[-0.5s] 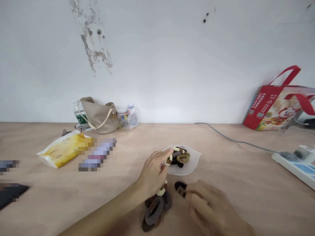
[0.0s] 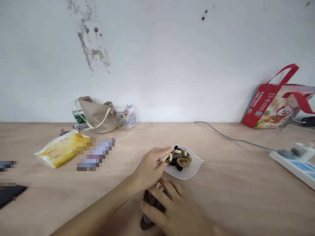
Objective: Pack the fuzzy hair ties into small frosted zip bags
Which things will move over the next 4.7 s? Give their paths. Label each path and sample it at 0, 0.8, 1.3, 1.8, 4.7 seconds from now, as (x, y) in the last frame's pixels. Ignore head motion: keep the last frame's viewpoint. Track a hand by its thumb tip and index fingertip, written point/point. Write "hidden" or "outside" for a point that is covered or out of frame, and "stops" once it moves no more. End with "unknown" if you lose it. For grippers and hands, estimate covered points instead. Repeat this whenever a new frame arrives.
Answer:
frosted zip bag: (183, 163) (177, 175) stops
bunch of brown, gray and cream fuzzy hair ties: (150, 208) (196, 219) (198, 217) (200, 215) (171, 175)
left hand: (160, 163)/(175, 149) (158, 179)/(173, 165) (155, 192)/(162, 192) (154, 183)/(162, 186) (149, 185)/(158, 189)
right hand: outside/(142, 203) outside/(196, 225) unknown

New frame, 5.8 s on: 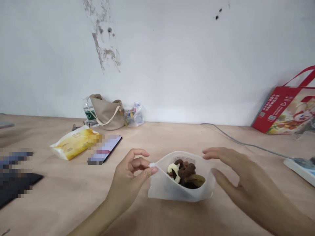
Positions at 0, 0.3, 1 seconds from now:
frosted zip bag: (181, 178) (198, 177) (185, 203)
left hand: (155, 166)/(146, 158) (155, 172)/(147, 164) (166, 179)/(171, 164)
right hand: (212, 166)/(203, 160) (158, 172)/(155, 174) (214, 194)/(205, 179)

